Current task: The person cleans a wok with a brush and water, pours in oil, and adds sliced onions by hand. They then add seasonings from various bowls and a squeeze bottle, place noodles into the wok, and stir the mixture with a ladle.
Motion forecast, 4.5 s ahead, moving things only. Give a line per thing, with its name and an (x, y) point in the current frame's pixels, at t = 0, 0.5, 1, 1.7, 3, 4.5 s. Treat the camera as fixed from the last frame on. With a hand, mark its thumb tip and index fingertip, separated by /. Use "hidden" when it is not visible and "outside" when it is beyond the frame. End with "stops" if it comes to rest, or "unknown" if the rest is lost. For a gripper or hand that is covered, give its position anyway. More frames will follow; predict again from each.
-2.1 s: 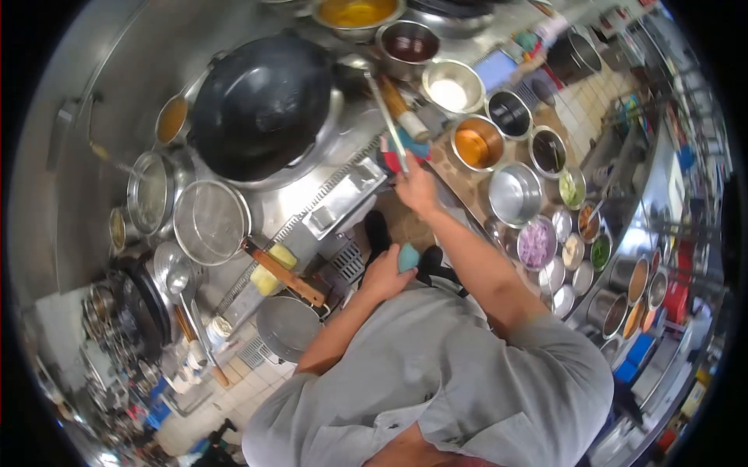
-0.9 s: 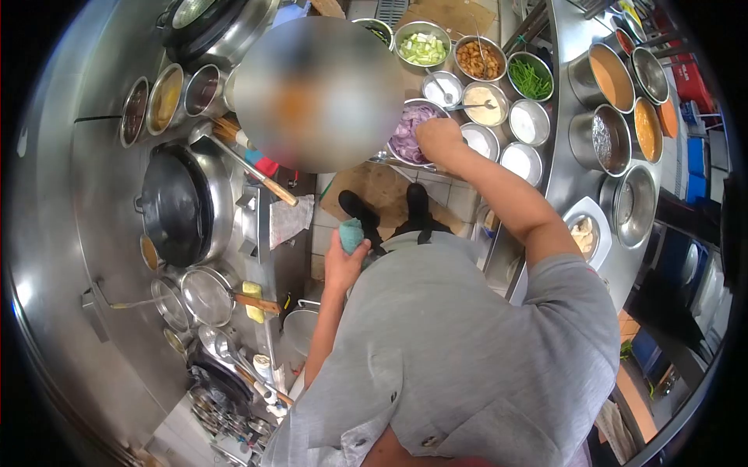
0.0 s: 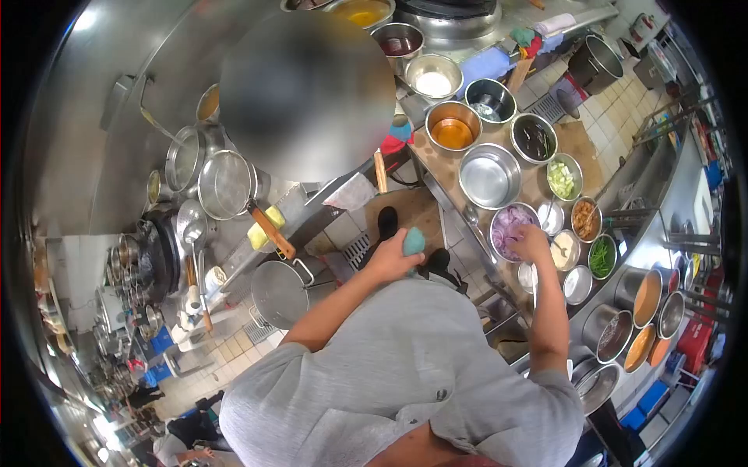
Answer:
long steel ladle with wooden handle: (379, 158) (379, 158) (379, 158) (379, 158) (379, 158) (398, 84)
teal cloth: (413, 242) (390, 226) (358, 223) (357, 214) (392, 246) (289, 207)
handful of sliced red onion: (514, 236) (512, 197) (316, 106) (274, 97) stops
left hand: (422, 256)/(410, 241) (386, 231)/(375, 219) (343, 224)/(338, 210) (345, 205)/(353, 203) (413, 264)/(412, 269) (291, 197)/(281, 192)
right hand: (511, 243)/(517, 239) (494, 195)/(499, 188) (279, 101)/(291, 96) (351, 203)/(349, 200) (494, 446)/(489, 457) (402, 196)/(408, 191)

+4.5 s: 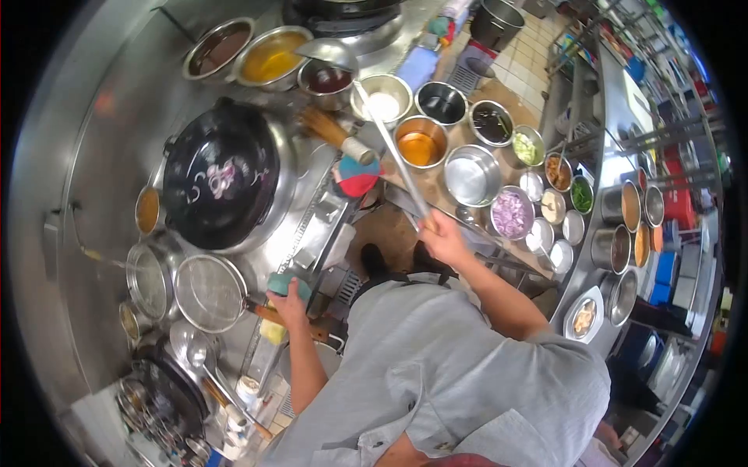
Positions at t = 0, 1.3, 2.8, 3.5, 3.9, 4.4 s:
long steel ladle with wooden handle: (379, 125) (486, 148) (247, 183) (295, 155) (482, 139) (464, 172)
left hand: (295, 280)/(279, 279) (304, 280)/(280, 277) (308, 302)/(279, 298) (356, 280)/(337, 265) (387, 238)/(375, 224) (388, 207)/(368, 197)
right hand: (419, 234)/(420, 226) (497, 175)/(493, 163) (250, 209)/(248, 197) (338, 175)/(316, 176) (501, 189)/(493, 166) (489, 240)/(490, 214)

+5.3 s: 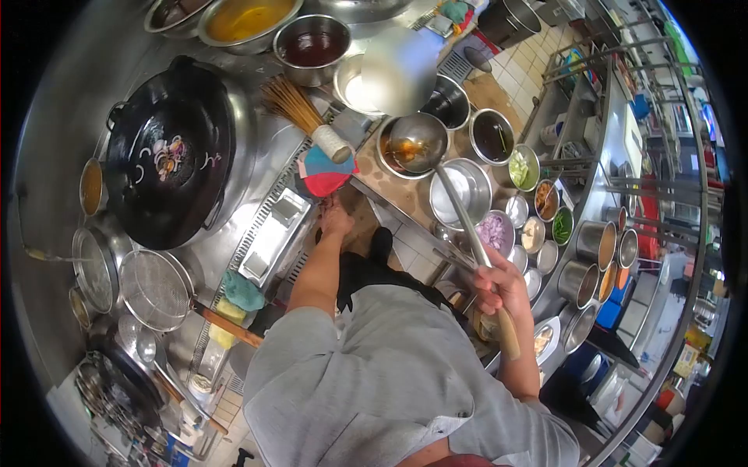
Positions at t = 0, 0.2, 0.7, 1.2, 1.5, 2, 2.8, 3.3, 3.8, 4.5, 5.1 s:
long steel ladle with wooden handle: (459, 210) (459, 207) (233, 195) (434, 183) (532, 217) (523, 214) (526, 219) (335, 216) (188, 221) (206, 176) (117, 278)
handful of sliced red onion: (168, 156) (168, 156) (168, 156) (168, 156) (168, 156) (168, 156) (168, 156) (168, 156) (168, 156) (179, 173) (161, 185)
left hand: (350, 219)/(331, 190) (350, 219)/(331, 191) (357, 253)/(346, 238) (356, 273)/(348, 264) (358, 274)/(349, 263) (353, 282)/(344, 274) (329, 320)/(321, 314) (313, 336)/(313, 337) (333, 356)/(336, 355) (316, 359)/(319, 356) (317, 361)/(321, 358)
right hand: (483, 270)/(475, 242) (489, 286)/(479, 250) (278, 256)/(266, 204) (445, 259)/(447, 206) (517, 269)/(527, 240) (512, 263)/(516, 235) (524, 260)/(524, 240) (361, 284)/(353, 236) (211, 241)/(212, 214) (272, 188)/(241, 165) (145, 294)/(146, 292)

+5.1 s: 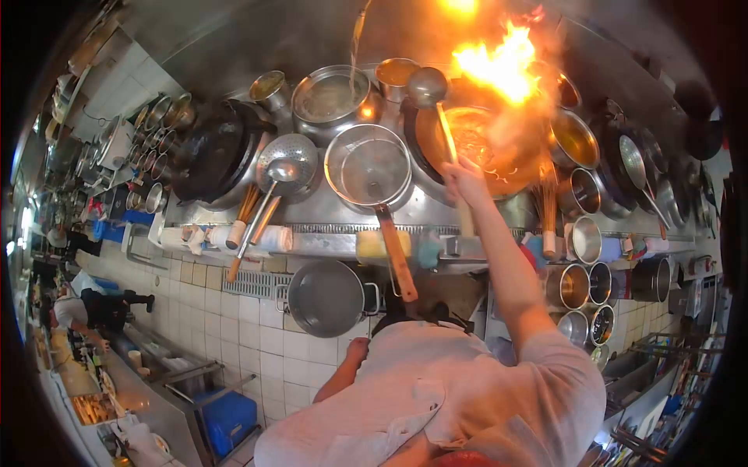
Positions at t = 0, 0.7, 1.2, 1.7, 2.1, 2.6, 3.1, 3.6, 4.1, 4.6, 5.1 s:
long steel ladle with wooden handle: (448, 137) (338, 115) (359, 115) (434, 131) (499, 168) (400, 112) (340, 112) (344, 111) (351, 112) stops
left hand: (368, 341)/(370, 342) (359, 363)/(357, 361) (361, 335)/(362, 338) (359, 351)/(359, 349) (357, 342)/(359, 341) (360, 335)/(364, 339) (360, 357)/(364, 356) (367, 337)/(367, 344) (361, 353)/(367, 351) stops
right hand: (445, 165)/(445, 166) (339, 117)/(345, 119) (362, 119)/(368, 121) (449, 149)/(451, 150) (498, 197)/(507, 174) (398, 134)/(405, 121) (345, 109)/(348, 112) (350, 107)/(352, 111) (357, 108)/(361, 111) (357, 108)/(361, 112) (360, 112)/(366, 115)

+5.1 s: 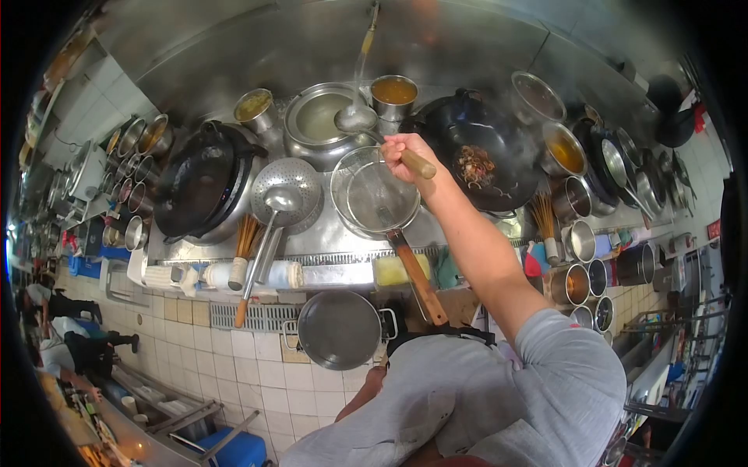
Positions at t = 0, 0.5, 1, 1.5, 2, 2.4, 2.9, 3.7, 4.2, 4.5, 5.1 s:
long steel ladle with wooden handle: (381, 140) (464, 161) (563, 216) (515, 157) (383, 129) (412, 145) (515, 157) (588, 182) (489, 162) (398, 131) (458, 160)
left hand: (383, 376)/(384, 370) (384, 373)/(385, 368) (423, 346)/(421, 349) (414, 345)/(410, 341) (413, 356)/(413, 358) (416, 351)/(416, 351) (403, 353)/(403, 346) (403, 353)/(409, 353) (405, 364)/(408, 350) (413, 358)/(417, 356) (411, 355)/(412, 353)
right hand: (386, 136)/(392, 140) (480, 168)/(486, 175) (575, 236)/(562, 224) (528, 187)/(526, 162) (395, 127)/(400, 131) (429, 139)/(432, 144) (536, 180)/(523, 170) (587, 212)/(594, 186) (509, 183)/(495, 176) (404, 132)/(408, 136) (468, 164)/(473, 168)

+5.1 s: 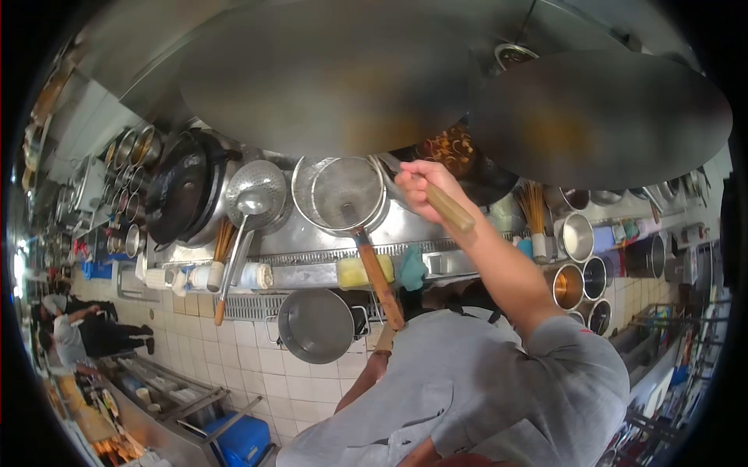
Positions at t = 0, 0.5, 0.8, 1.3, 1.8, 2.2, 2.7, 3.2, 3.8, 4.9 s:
long steel ladle with wooden handle: (392, 162) (509, 193) (559, 247) (564, 334) (552, 395) (541, 420) (542, 426) (546, 428) (549, 429) (554, 432)
small metal spoon: hidden hidden hidden hidden (550, 419) (551, 421) (561, 432) (565, 414) (567, 432) (557, 436)
left hand: (389, 350)/(391, 348) (381, 352)/(387, 348) (366, 368)/(377, 362) (552, 344)/(555, 344) (516, 431)/(520, 418) (513, 449)/(515, 436) (523, 444)/(523, 434) (526, 447)/(526, 438) (535, 444)/(533, 436) (541, 442)/(541, 438)
right hand: (405, 165)/(411, 169) (515, 229)/(519, 206) (545, 280)/(572, 249) (558, 412)/(564, 397) (545, 430)/(544, 426) (547, 432)/(546, 428) (551, 450)/(553, 445) (562, 424)/(561, 419) (562, 451)/(562, 447) (548, 449)/(548, 444)

